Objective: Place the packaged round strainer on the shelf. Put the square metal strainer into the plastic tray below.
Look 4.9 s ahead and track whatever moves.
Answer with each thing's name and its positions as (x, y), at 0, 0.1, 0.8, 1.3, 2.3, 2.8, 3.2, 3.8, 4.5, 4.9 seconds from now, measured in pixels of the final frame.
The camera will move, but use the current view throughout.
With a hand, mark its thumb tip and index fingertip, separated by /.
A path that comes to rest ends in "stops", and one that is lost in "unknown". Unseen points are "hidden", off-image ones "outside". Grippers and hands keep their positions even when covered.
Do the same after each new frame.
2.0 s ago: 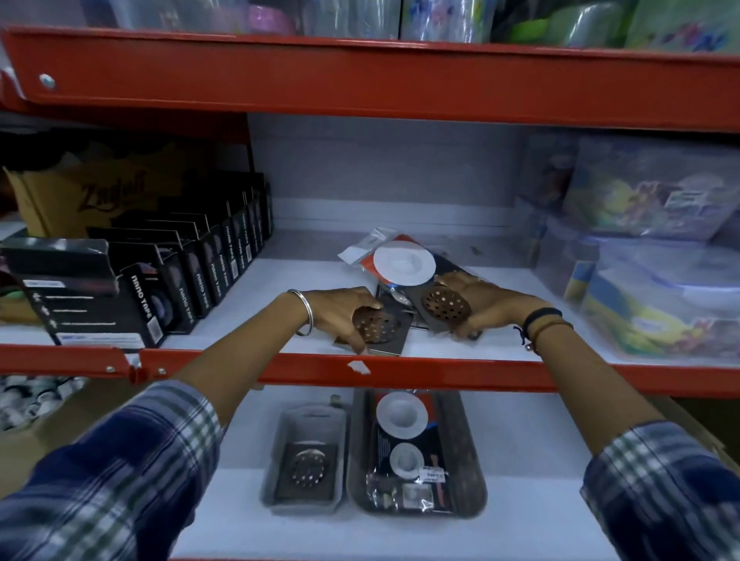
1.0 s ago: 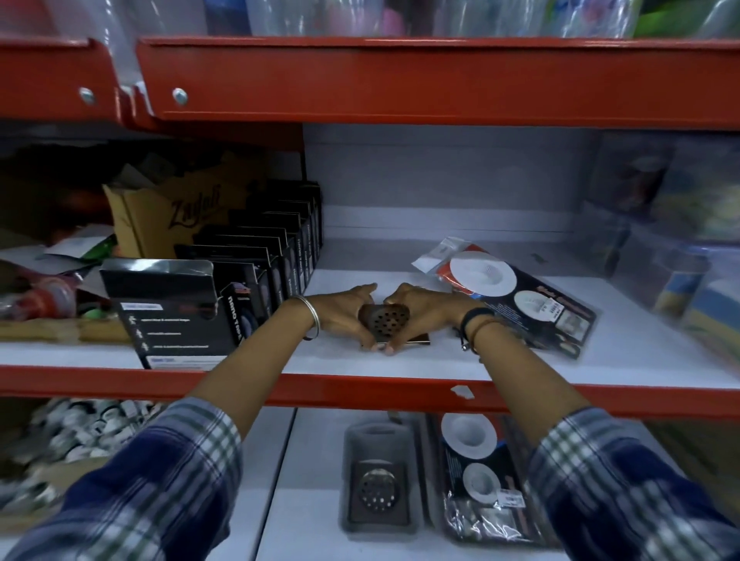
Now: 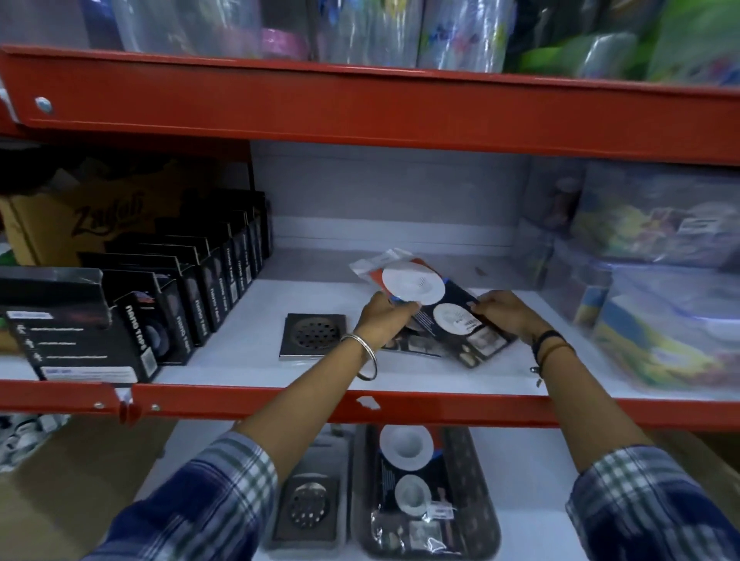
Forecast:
square metal strainer: (313, 334) (313, 334) (313, 334) (313, 334) (308, 317) (299, 514) (303, 488) (268, 513) stops
square metal strainer: hidden hidden hidden hidden (296, 344) (296, 344) (296, 344) (296, 344) (310, 334) (298, 427)
packaged round white strainer: (437, 305) (434, 298) (437, 323) (440, 330) (432, 327) stops
left hand: (420, 304)/(418, 306) (415, 294)/(410, 288) (407, 312)/(399, 310) (391, 318)/(358, 282) (261, 347)/(246, 292) (244, 362)/(235, 312) (244, 361)/(231, 311) stops
right hand: (468, 305)/(475, 322) (467, 304)/(472, 316) (468, 330)/(483, 318) (458, 341)/(491, 320) (306, 348)/(315, 306) outside/(305, 483) (299, 526)/(310, 463) (269, 507)/(281, 452) (302, 357)/(313, 325) (277, 498)/(288, 392)

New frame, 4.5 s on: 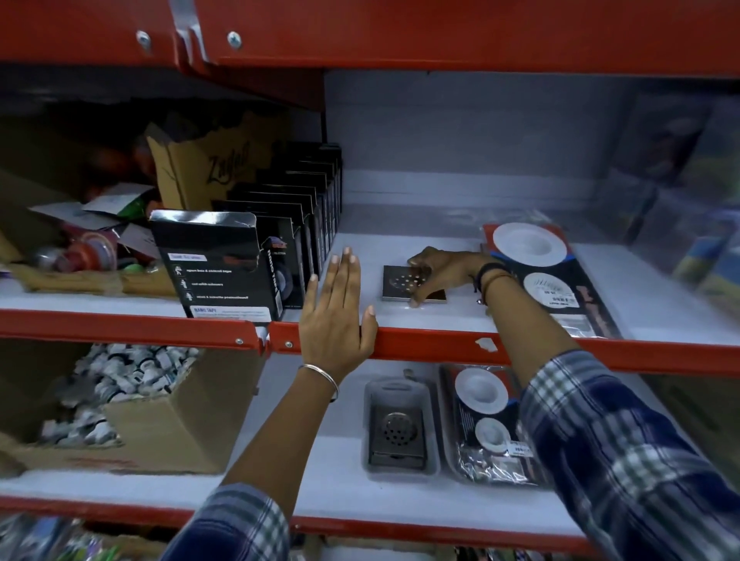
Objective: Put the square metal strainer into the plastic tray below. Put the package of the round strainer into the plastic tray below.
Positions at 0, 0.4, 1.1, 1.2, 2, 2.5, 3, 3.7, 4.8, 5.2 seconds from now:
square metal strainer: (410, 283) (444, 361) (396, 440) (394, 443) (403, 442) stops
packaged round white strainer: (543, 275) (543, 275) (543, 275) (543, 275) (543, 275) (540, 276) (559, 288) (530, 503) (503, 446) (503, 446)
packaged round white strainer: hidden hidden hidden hidden hidden hidden hidden (568, 306) (568, 298) (539, 288)
left hand: (367, 308)/(348, 256) (366, 307)/(349, 258) (366, 308)/(348, 259) (366, 308)/(351, 261) (492, 268)/(482, 220) (518, 289)/(496, 298) (531, 316)/(527, 321) outside (541, 312)/(526, 277) (511, 296)/(511, 301)
right hand: (410, 303)/(411, 275) (445, 418)/(427, 330) (397, 470)/(390, 417) (395, 471)/(391, 418) (535, 301)/(540, 289) (585, 286)/(591, 296) (628, 312)/(622, 299) outside/(615, 549) (611, 311)/(602, 298) (573, 291)/(579, 300)

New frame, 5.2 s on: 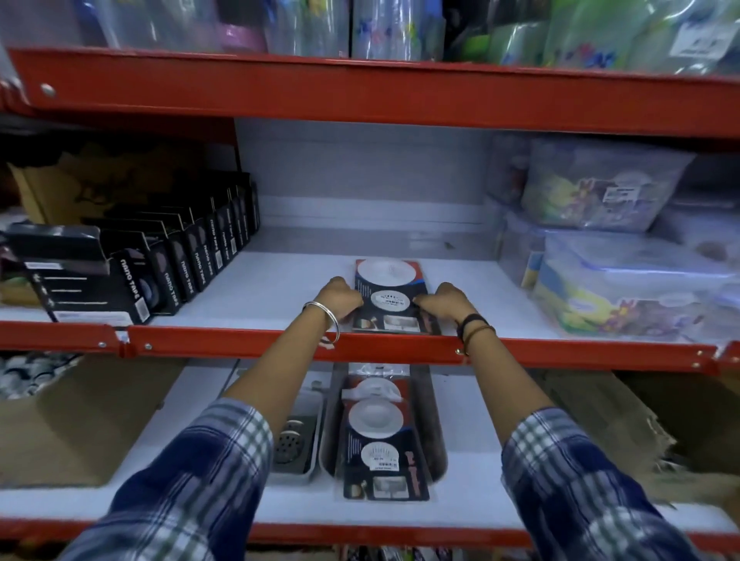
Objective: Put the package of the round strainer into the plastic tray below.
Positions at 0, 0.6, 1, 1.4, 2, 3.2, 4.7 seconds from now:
packaged round white strainer: (391, 295) (379, 363) (369, 475) (377, 451) (380, 425) (380, 426) (378, 417)
left hand: (356, 301)/(357, 306) (334, 419)/(327, 405) (324, 541)/(312, 532) (340, 497)/(340, 485) (364, 468)/(355, 446) (282, 458)/(289, 417) (368, 447)/(360, 418)
right hand: (413, 297)/(424, 305) (432, 409)/(434, 390) (422, 526)/(422, 505) (422, 499)/(428, 494) (406, 463)/(414, 453) (287, 437)/(292, 416) (404, 451)/(415, 437)

